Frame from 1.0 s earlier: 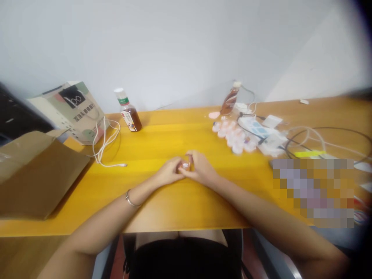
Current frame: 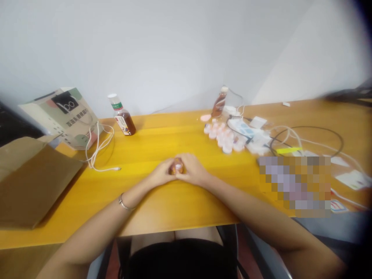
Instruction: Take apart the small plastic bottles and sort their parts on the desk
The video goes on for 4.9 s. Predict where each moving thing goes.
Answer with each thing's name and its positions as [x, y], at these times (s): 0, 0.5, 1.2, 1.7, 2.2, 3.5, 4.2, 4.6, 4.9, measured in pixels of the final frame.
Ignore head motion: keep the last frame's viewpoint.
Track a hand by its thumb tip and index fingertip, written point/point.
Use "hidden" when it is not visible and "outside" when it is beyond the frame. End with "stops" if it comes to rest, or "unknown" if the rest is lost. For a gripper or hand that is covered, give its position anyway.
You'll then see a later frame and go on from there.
clear plastic cap: [178, 165] [178, 165] [179, 166] [194, 142] [188, 130] [185, 130] stops
orange plastic collar: [177, 170] [178, 171] [180, 171] [178, 172] [178, 172] [179, 172] [174, 179] stops
left hand: [178, 175]/[177, 169] [178, 175]/[177, 169] [179, 175]/[179, 169] [181, 177]/[179, 170] [181, 177]/[180, 170] [180, 178]/[180, 172] [172, 163]/[177, 156] [175, 167]/[178, 161] [173, 169]/[177, 162]
right hand: [175, 171]/[175, 162] [176, 172]/[175, 160] [178, 171]/[177, 167] [189, 143]/[192, 140] [185, 131]/[187, 130] [180, 164]/[180, 165] [175, 164]/[176, 165] [177, 166]/[175, 166] [177, 165]/[173, 163]

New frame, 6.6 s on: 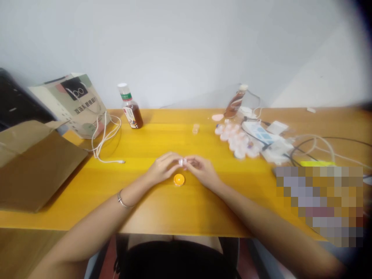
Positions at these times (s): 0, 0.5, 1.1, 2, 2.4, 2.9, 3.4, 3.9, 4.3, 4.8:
round white plastic top: [183, 162] [185, 165] [183, 170] [177, 160] [180, 163] [179, 164] [180, 165] [182, 165] [192, 155] [191, 159]
left hand: [180, 166]/[184, 161] [180, 169]/[185, 162] [182, 170]/[185, 165] [178, 162]/[185, 156] [180, 163]/[180, 160] [179, 163]/[180, 169] [179, 162]/[181, 167] [181, 163]/[182, 169] [178, 159]/[179, 165] [179, 160]/[180, 164]
right hand: [185, 164]/[183, 161] [184, 161]/[186, 163] [185, 160]/[189, 162] [189, 156]/[188, 156] [184, 163]/[182, 161] [182, 163]/[183, 166] [185, 158]/[184, 162] [184, 160]/[187, 163] [195, 151]/[196, 155] [193, 154]/[194, 154]

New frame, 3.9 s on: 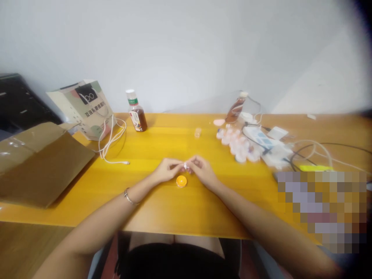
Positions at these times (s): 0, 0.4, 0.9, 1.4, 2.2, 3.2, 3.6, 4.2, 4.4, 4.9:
orange plastic collar: [181, 181] [181, 181] [181, 181] [181, 181] [181, 181] [181, 181] [181, 181] [181, 178] [181, 175] [187, 144]
round white plastic top: [187, 165] [196, 157] [194, 161] [194, 158] [194, 153] stops
narrow white plastic insert: hidden [182, 162] [183, 162] [184, 164] [214, 156] stops
left hand: [184, 166]/[185, 171] [181, 162]/[182, 167] [182, 162]/[183, 167] [183, 164]/[184, 167] [183, 165]/[185, 166] [183, 166]/[185, 166] [178, 188]/[185, 171] [182, 186]/[180, 177] [182, 181]/[182, 175] [189, 147]/[187, 144]
right hand: [187, 162]/[189, 165] [197, 154]/[198, 157] [196, 157]/[196, 157] [185, 168]/[184, 163] [215, 149]/[212, 150] [214, 146]/[215, 150] [209, 150]/[209, 152] [183, 185]/[184, 176] [183, 182]/[186, 177] [184, 182]/[184, 177]

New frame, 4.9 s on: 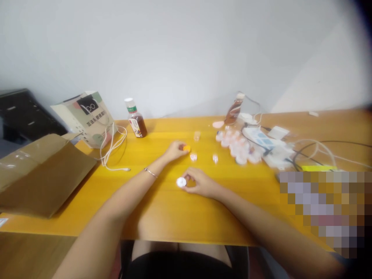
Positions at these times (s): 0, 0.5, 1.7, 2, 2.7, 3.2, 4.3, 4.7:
left hand: [188, 151]/[187, 148] [183, 150]/[182, 145] [181, 180]/[187, 178] [183, 180]/[187, 181] [182, 181]/[182, 181] [177, 177]/[175, 176] [168, 163]/[169, 164] [184, 183]/[188, 183]

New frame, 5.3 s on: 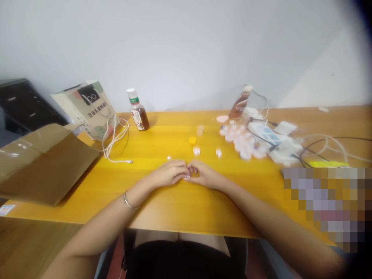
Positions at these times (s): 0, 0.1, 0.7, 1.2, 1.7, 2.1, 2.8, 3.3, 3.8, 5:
tiny white plastic piece: hidden hidden hidden [177, 160] [165, 157] stops
left hand: [188, 176]/[190, 177] [188, 175]/[190, 177] [188, 175]/[186, 174] [179, 160]/[177, 160] [164, 157]/[163, 158] [165, 156]/[164, 157] [185, 172]/[183, 172] [185, 172]/[184, 171] [186, 173]/[185, 172] [164, 154]/[164, 153]

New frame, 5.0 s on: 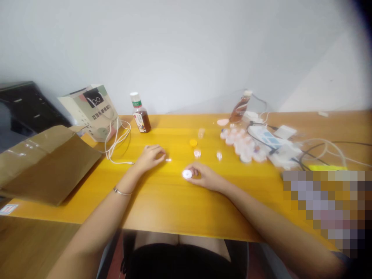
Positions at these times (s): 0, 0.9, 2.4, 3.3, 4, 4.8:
white plastic disc: [187, 174] [187, 173] [172, 143] stops
small pale plastic part: hidden hidden [189, 174] hidden [158, 150] [156, 150]
left hand: [165, 156]/[165, 155] [185, 176]/[186, 175] [189, 176]/[191, 173] [157, 149]/[157, 147] [157, 155]/[158, 156] [155, 158]/[155, 160]
right hand: [188, 179]/[186, 173] [189, 180]/[188, 168] [195, 174]/[192, 171] stops

